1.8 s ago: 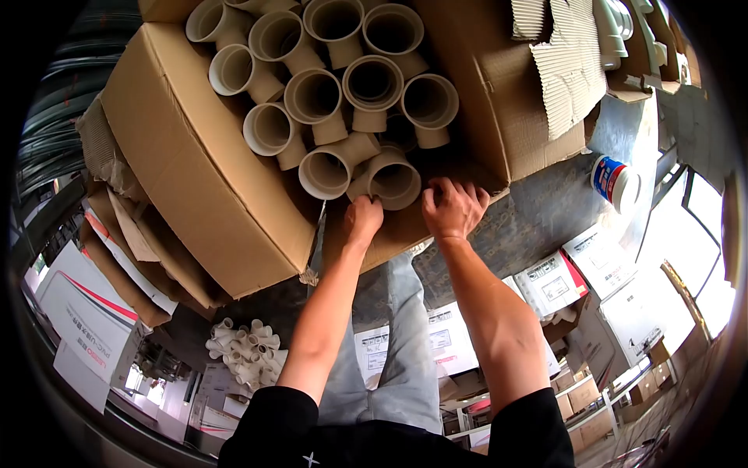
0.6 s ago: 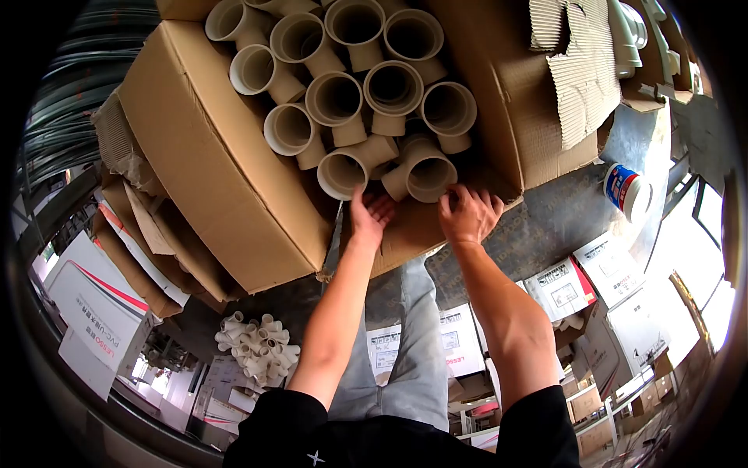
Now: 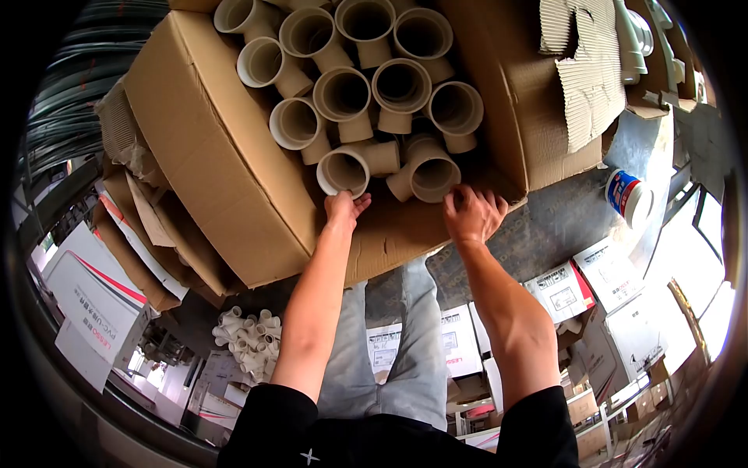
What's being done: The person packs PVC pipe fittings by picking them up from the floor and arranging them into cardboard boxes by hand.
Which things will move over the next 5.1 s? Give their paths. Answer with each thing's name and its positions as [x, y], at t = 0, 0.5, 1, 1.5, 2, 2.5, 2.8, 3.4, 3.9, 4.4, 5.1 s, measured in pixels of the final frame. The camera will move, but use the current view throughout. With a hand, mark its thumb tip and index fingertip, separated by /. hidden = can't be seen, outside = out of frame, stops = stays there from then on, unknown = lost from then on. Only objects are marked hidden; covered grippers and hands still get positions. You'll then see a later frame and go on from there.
white PVC tee fitting: [353, 167] [342, 179] [337, 177] [342, 175] [340, 175] [332, 180] stops
white PVC tee fitting: [427, 173] [427, 173] [427, 173] [427, 173] [427, 173] [427, 173] [427, 173] [427, 173] [425, 177] [413, 172] [391, 170]
left hand: [349, 190]/[352, 186] [337, 204]/[342, 198] [331, 199]/[334, 196] [327, 190]/[319, 188] [356, 187]/[334, 188] [351, 187]/[342, 182] [352, 206]/[347, 191] [346, 199]/[345, 191] [405, 181]/[393, 163] [385, 178]/[379, 170] [372, 179]/[371, 179]

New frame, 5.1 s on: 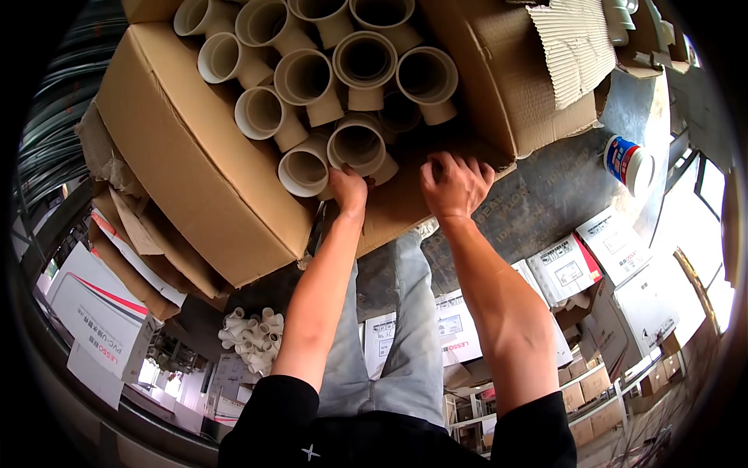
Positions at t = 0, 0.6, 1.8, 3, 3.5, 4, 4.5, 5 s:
white PVC tee fitting: [359, 147] [355, 146] [340, 143] stops
white PVC tee fitting: hidden hidden hidden [503, 202] [533, 236] [538, 242] [562, 277] [571, 271]
white PVC tee fitting: hidden hidden [515, 137] [515, 137] [515, 137] [503, 149] [543, 222] [485, 211]
left hand: [347, 162]/[347, 162] [350, 162]/[366, 167] [456, 236]/[450, 238] [463, 208]/[458, 207] [511, 185]/[499, 183] [487, 157]/[487, 167] [514, 236]/[507, 239] [420, 263]/[429, 257]
right hand: [432, 162]/[437, 160] [431, 161]/[437, 158] [484, 208]/[494, 197] [487, 237]/[480, 237] [508, 244]/[494, 247] [513, 250]/[501, 252] [527, 284]/[514, 277] [528, 275]/[520, 262]

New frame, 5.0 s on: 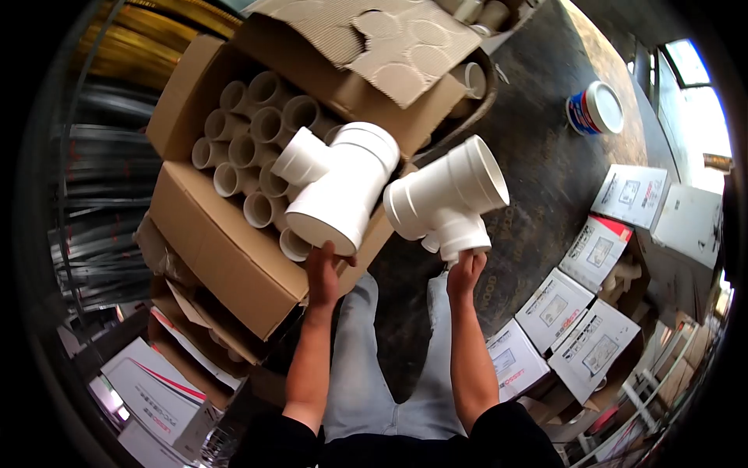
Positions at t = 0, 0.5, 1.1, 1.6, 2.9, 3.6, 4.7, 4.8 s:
white PVC tee fitting: [446, 194] [346, 136] [355, 134] [355, 145] [266, 158] [276, 160] stops
white PVC tee fitting: [339, 187] [295, 231] [323, 214] [314, 210] [288, 229] [317, 199] stops
left hand: [325, 240]/[346, 243] [272, 254]/[269, 260] [300, 198]/[303, 192] [303, 189]/[314, 176] [284, 244]/[284, 227] [300, 181]/[303, 171] [306, 213]/[299, 198] [297, 212]/[295, 192]
right hand: [469, 241]/[459, 235] [374, 164]/[378, 162] [393, 152]/[391, 152] [386, 165]/[388, 166] [290, 159]/[291, 174] [393, 164]/[397, 132] stops

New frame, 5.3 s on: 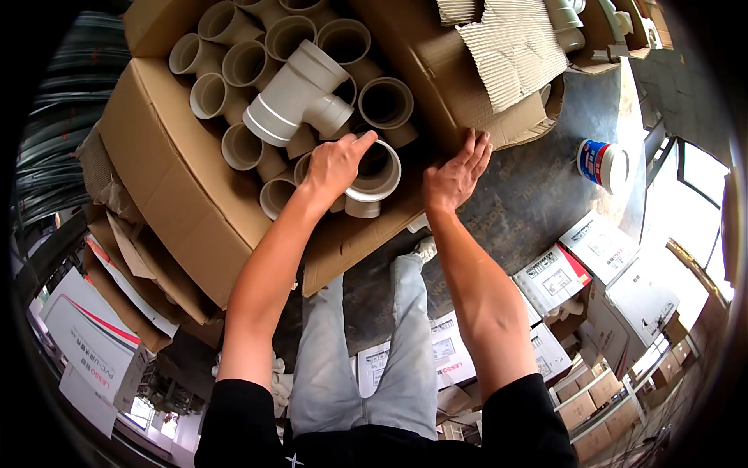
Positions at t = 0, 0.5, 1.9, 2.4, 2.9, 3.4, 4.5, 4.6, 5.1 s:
white PVC tee fitting: [298, 95] [298, 95] [298, 95] [291, 92] [270, 12] outside [267, 3] stops
white PVC tee fitting: [369, 173] [370, 156] stops
left hand: [346, 153]/[369, 134] [345, 148]/[352, 128] [352, 130]/[333, 130] [324, 111]/[313, 116] [290, 30]/[282, 48] [274, 1]/[252, 24] [416, 260]/[414, 254] [416, 257]/[414, 251] [423, 206]/[409, 187]
right hand: [446, 163]/[475, 132] [446, 162]/[476, 130] [440, 162]/[475, 130] [442, 163]/[476, 131] [441, 167]/[476, 132] [441, 168]/[476, 131] [464, 229]/[479, 214] [458, 245]/[468, 231] [459, 255]/[459, 251]

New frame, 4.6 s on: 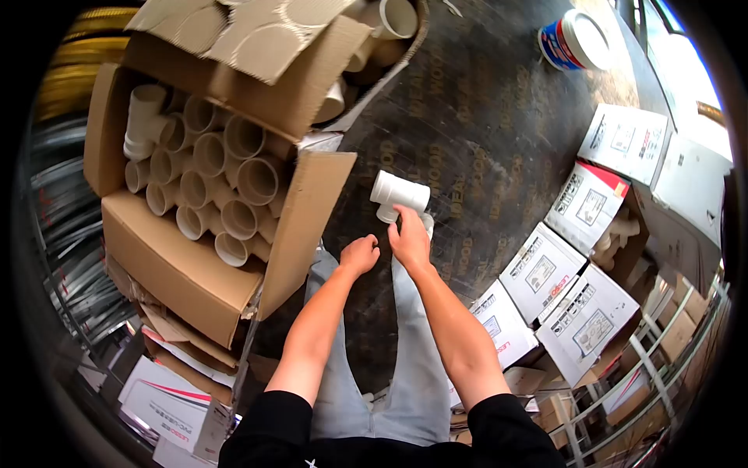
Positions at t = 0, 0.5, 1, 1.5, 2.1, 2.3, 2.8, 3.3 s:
white PVC tee fitting: [400, 194] [407, 194] [428, 227] [169, 277] [125, 248] [118, 227] [126, 212] [133, 217]
left hand: [377, 251]/[375, 244] [385, 193]/[364, 180] [405, 218]/[401, 213] [215, 254]/[221, 238] [164, 250]/[168, 242] [156, 229]/[163, 222] [169, 214]/[178, 207] [232, 278]/[234, 273]
right hand: [394, 222]/[398, 202] [440, 227]/[443, 221] [445, 244]/[449, 242] [323, 226]/[341, 203] [287, 226]/[293, 197] [289, 226]/[296, 198] [294, 226]/[301, 201] [269, 235]/[284, 188]

